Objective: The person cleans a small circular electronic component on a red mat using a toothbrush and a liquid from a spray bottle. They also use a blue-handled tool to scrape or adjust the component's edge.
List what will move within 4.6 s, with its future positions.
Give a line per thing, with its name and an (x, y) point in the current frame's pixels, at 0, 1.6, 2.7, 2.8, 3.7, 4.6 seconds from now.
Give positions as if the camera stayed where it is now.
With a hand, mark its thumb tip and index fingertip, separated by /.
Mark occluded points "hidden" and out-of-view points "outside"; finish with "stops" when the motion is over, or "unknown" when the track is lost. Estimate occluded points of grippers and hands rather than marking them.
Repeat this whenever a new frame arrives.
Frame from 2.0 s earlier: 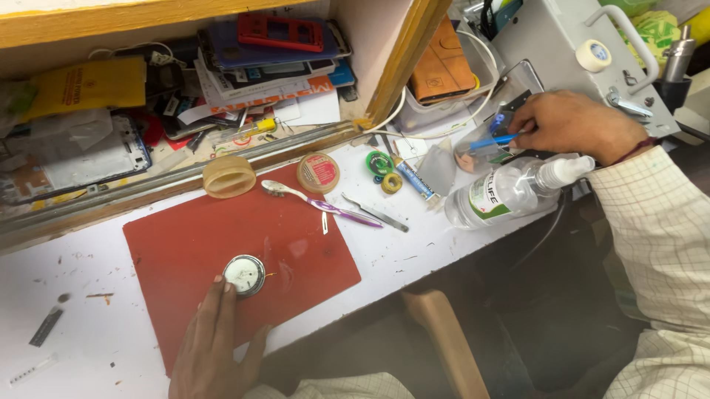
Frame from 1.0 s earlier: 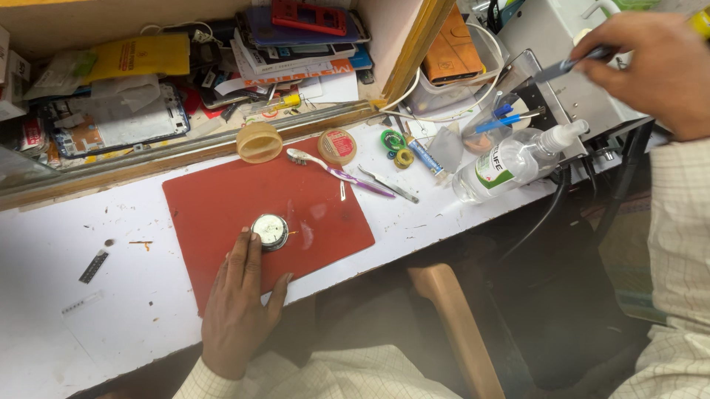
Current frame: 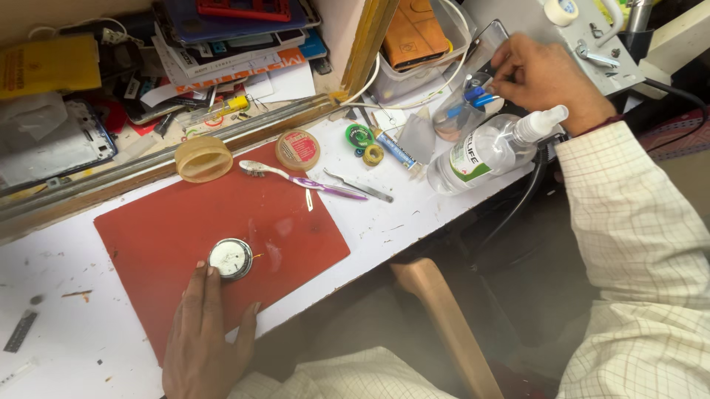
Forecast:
blue-handled double-ended scraper tool: (470, 105) (542, 165) (347, 225) stops
left hand: (252, 304)/(208, 268) (262, 276)/(224, 240) (265, 274)/(242, 234) stops
right hand: (494, 87)/(500, 62) (500, 195)/(513, 178) (307, 231)/(303, 223) stops

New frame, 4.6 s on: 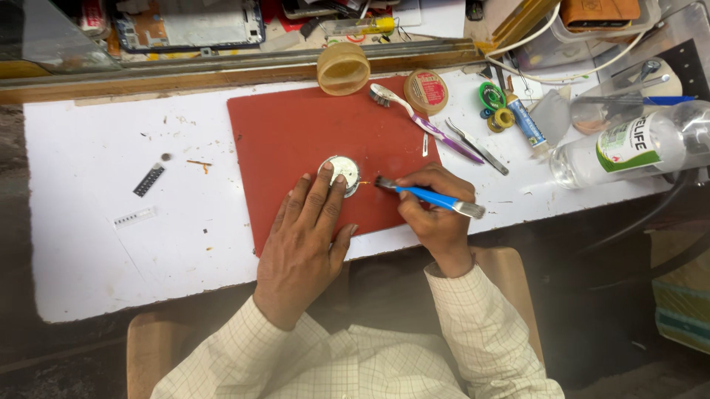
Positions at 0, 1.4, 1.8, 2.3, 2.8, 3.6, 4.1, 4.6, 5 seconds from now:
blue-handled double-ended scraper tool: (430, 197) (458, 177) (435, 204) (429, 188) (430, 188) (426, 190) (430, 188) stops
left hand: (352, 225)/(338, 179) (375, 301)/(373, 257) (355, 273)/(361, 250) (348, 219)/(345, 181) stops
right hand: (407, 190)/(402, 181) (453, 199)/(449, 169) (420, 202)/(413, 187) (407, 189)/(409, 176) (403, 189)/(407, 177) (406, 192)/(408, 179) (402, 190)/(406, 177) (410, 187)/(410, 176) (404, 188)/(407, 177)

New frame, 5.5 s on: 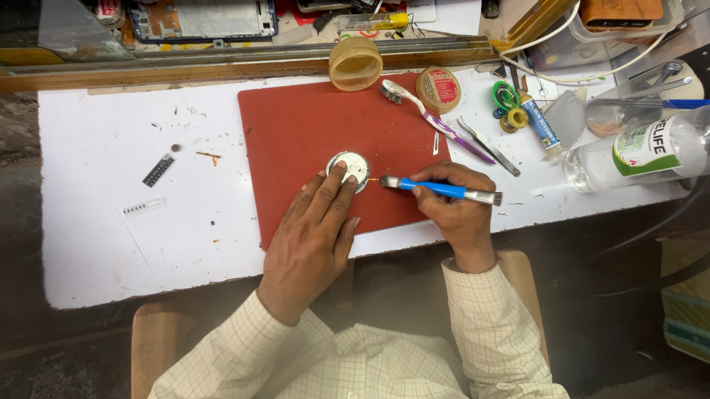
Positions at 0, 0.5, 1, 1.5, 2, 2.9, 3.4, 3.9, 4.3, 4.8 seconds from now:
blue-handled double-ended scraper tool: (439, 190) (434, 189) (442, 188) (432, 191) (431, 192) (428, 192) (436, 190) (441, 214) (404, 224) (410, 229)
right hand: (417, 188)/(419, 178) (411, 189)/(414, 178) (416, 185)/(417, 176) (415, 189)/(417, 180) (409, 194)/(411, 180) (409, 194)/(413, 180) (410, 190)/(415, 177) (419, 204)/(424, 194) (393, 213)/(397, 197) (395, 215)/(399, 201)

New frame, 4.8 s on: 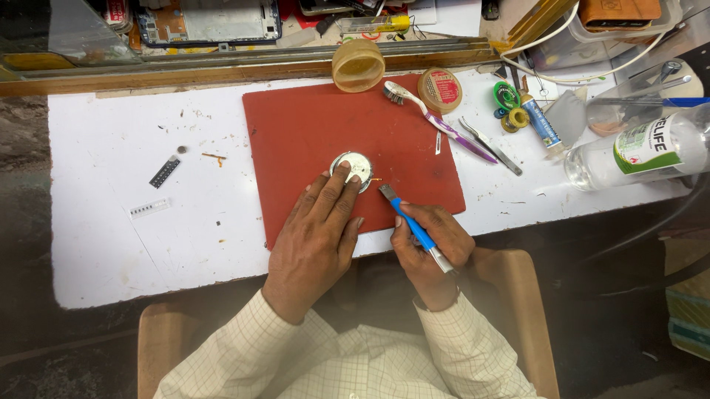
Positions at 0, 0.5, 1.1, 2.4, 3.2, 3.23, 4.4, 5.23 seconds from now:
blue-handled double-ended scraper tool: (415, 227) (411, 223) (416, 227) (447, 196) (453, 197) (451, 196) (445, 186) (441, 187)
right hand: (400, 214)/(404, 200) (400, 210)/(404, 197) (401, 211)/(406, 199) (445, 197)/(449, 193) (430, 195)/(434, 180) (429, 195)/(433, 180) (416, 184)/(420, 175) (414, 186)/(419, 177)

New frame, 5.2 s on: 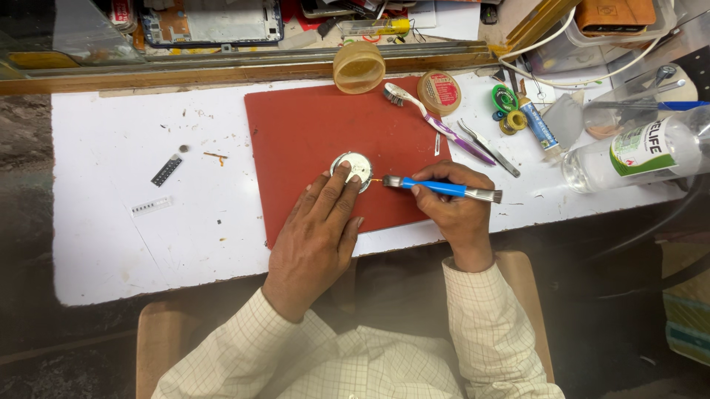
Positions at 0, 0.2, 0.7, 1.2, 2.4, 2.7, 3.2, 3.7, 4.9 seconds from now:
blue-handled double-ended scraper tool: (439, 188) (432, 191) (470, 185) (448, 188) (437, 190) (440, 191) (442, 190) (438, 190) (405, 226)
right hand: (413, 187)/(417, 178) (410, 190)/(416, 179) (445, 173)/(446, 168) (421, 187)/(428, 176) (409, 187)/(413, 177) (410, 187)/(416, 176) (412, 185)/(417, 177) (412, 188)/(416, 180) (391, 207)/(397, 198)

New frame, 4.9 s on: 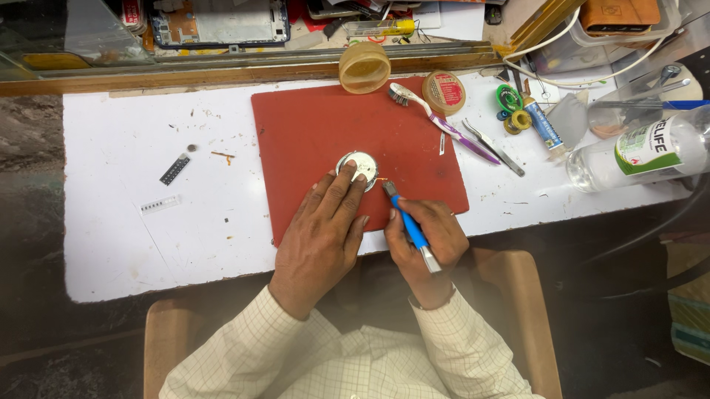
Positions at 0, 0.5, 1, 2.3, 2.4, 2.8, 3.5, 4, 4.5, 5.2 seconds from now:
blue-handled double-ended scraper tool: (410, 225) (408, 220) (411, 220) (417, 218) (414, 218) (447, 196) (440, 190) (436, 192) (443, 191) (445, 194)
right hand: (397, 206)/(402, 197) (396, 207)/(403, 198) (397, 205)/(403, 198) (399, 202)/(406, 193) (401, 203)/(408, 193) (423, 193)/(430, 182) (416, 186)/(422, 179) (415, 188)/(423, 180) (417, 187)/(424, 179) (424, 194)/(427, 181)

